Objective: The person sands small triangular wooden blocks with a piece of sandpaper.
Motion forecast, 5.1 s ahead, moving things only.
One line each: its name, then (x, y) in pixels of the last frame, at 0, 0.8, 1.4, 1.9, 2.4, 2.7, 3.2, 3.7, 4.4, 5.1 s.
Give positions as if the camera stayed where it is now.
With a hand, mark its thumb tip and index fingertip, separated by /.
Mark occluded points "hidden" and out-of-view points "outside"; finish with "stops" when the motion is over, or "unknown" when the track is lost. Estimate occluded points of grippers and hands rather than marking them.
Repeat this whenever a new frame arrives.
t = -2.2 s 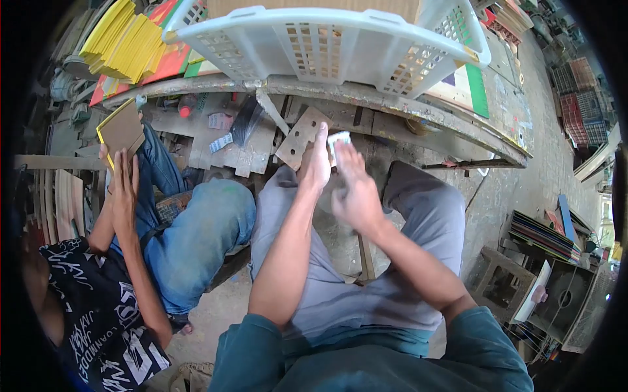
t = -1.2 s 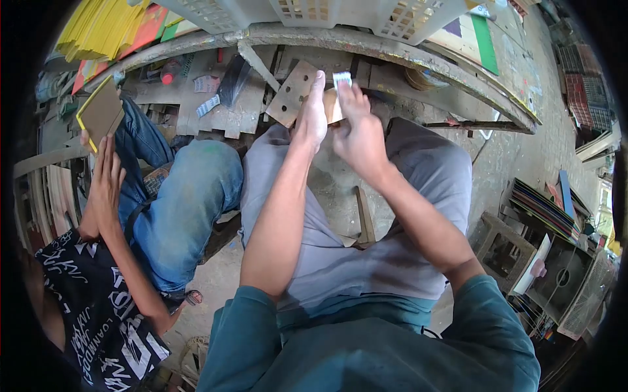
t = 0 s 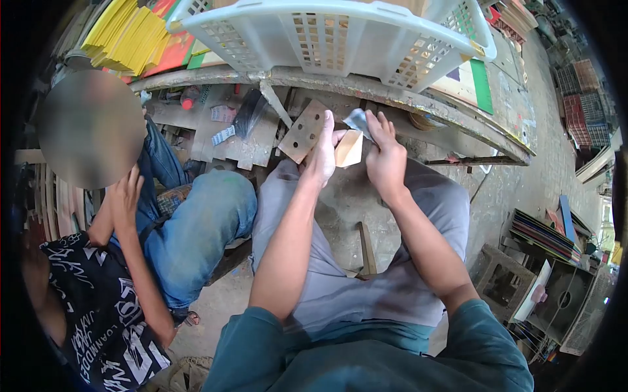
triangular wooden block: (348, 149) (345, 146) (348, 143) (350, 140) (344, 142) (339, 131) (325, 127) (325, 132) (313, 139) (326, 145)
folded piece of sandpaper: (357, 122) (349, 125) (339, 133) (356, 119) (351, 121) (364, 118) (328, 130) (354, 125) (326, 130) (352, 123)
left hand: (328, 112)/(361, 136) (337, 121)/(352, 141) (331, 130)/(334, 140) (328, 126)/(351, 125) (326, 128)/(345, 134) (321, 124)/(334, 114) (315, 125)/(328, 121) (303, 128)/(323, 118) (286, 119)/(319, 120) (307, 126)/(331, 136)
right hand: (381, 141)/(370, 113) (368, 152)/(350, 126) (361, 160)/(340, 132) (373, 148)/(357, 120) (373, 157)/(353, 126) (378, 149)/(364, 119) (342, 160)/(326, 135) (369, 146)/(357, 118) (347, 159)/(322, 138) (371, 143)/(356, 115)

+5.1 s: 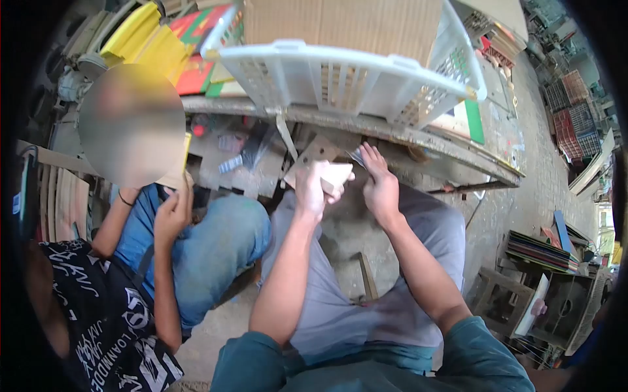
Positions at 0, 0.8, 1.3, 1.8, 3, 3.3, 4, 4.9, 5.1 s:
triangular wooden block: (336, 176) (334, 182) (336, 174) (340, 171) (338, 188) (340, 184) (317, 170) (340, 181) (341, 185)
folded piece of sandpaper: (358, 157) (362, 159) (356, 159) (363, 160) (344, 170) (343, 171) (359, 182) (355, 158) (374, 162)
left hand: (320, 159)/(340, 168) (338, 182)/(334, 173) (345, 180)/(338, 171) (340, 170)/(336, 165) (322, 171)/(330, 166) (331, 173)/(331, 158) (298, 161)/(284, 151) (326, 170)/(350, 177) (326, 166)/(348, 166)
right hand: (375, 175)/(362, 150) (376, 190)/(363, 160) (372, 188)/(356, 160) (381, 189)/(366, 157) (363, 196)/(345, 173) (364, 199)/(344, 176) (374, 196)/(361, 169) (374, 188)/(355, 162) (390, 187)/(378, 158)

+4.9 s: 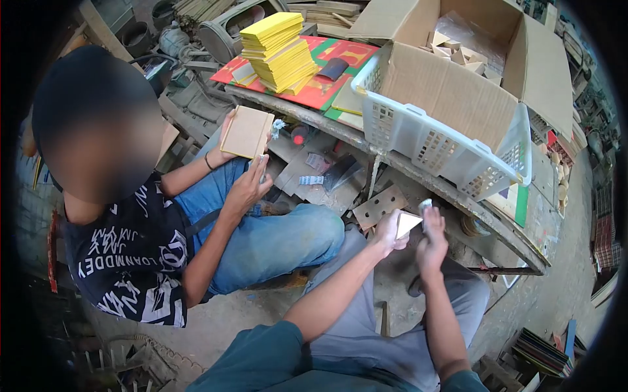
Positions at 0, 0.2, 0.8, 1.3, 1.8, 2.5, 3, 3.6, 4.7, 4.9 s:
triangular wooden block: (406, 223) (408, 225) (408, 219) (406, 210) (401, 212) (401, 221) (404, 225) (411, 225) (391, 229) (381, 233)
folded piece of sandpaper: (425, 208) (437, 218) (426, 216) (421, 212) (421, 225) (411, 215) (428, 214) (422, 212) (410, 211) (394, 238)
left hand: (399, 211)/(415, 223) (402, 206)/(418, 213) (402, 208)/(413, 212) (412, 213)/(414, 210) (396, 204)/(398, 201) (393, 207)/(406, 215) (395, 209)/(406, 219) (403, 211)/(414, 221) (388, 218)/(404, 227) (379, 222)/(396, 231)
right hand: (431, 237)/(425, 211) (442, 242)/(440, 214) (433, 237)/(430, 211) (425, 241)/(427, 214) (426, 245)/(427, 220) (418, 242)/(406, 218) (435, 238)/(433, 208) (429, 234)/(424, 209) (420, 236)/(410, 212) (407, 265)/(396, 243)

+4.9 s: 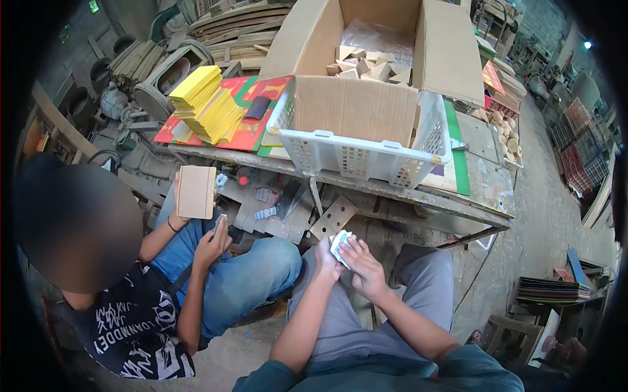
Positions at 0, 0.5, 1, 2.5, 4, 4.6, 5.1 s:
triangular wooden block: (333, 245) (338, 289) (333, 317) (346, 320) (350, 307) (302, 249) (319, 92)
folded piece of sandpaper: (341, 247) (351, 271) (339, 286) (338, 287) (368, 290) (387, 267) (381, 271)
left hand: (328, 236)/(345, 240) (329, 278)/(348, 278) (323, 297)/(321, 270) (325, 314)/(335, 302) (354, 319)/(353, 295) (311, 260)/(310, 236) (325, 90)/(314, 72)
right hand: (362, 265)/(344, 251) (378, 286)/(357, 269) (366, 305)/(340, 292) (363, 311)/(347, 304) (392, 315)/(377, 296) (398, 282)/(387, 264) (394, 284)/(379, 267)

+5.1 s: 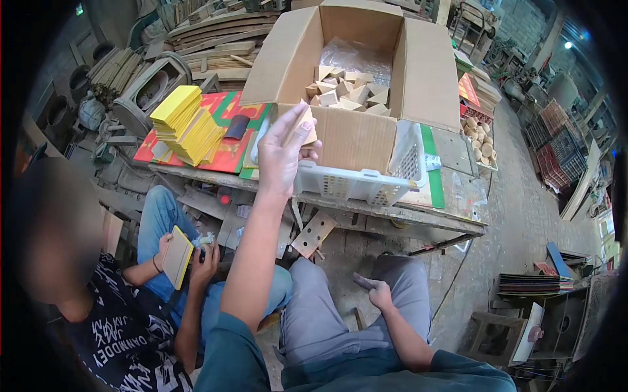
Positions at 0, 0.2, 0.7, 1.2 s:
triangular wooden block: (303, 125) (314, 105) (330, 69) (316, 84)
left hand: (309, 126)/(297, 105) (322, 102)/(318, 85) (338, 57)/(328, 59) (317, 78)/(314, 74)
right hand: (376, 292)/(361, 277) (371, 289)/(359, 277) (371, 280)/(362, 271) (371, 280)/(362, 272)

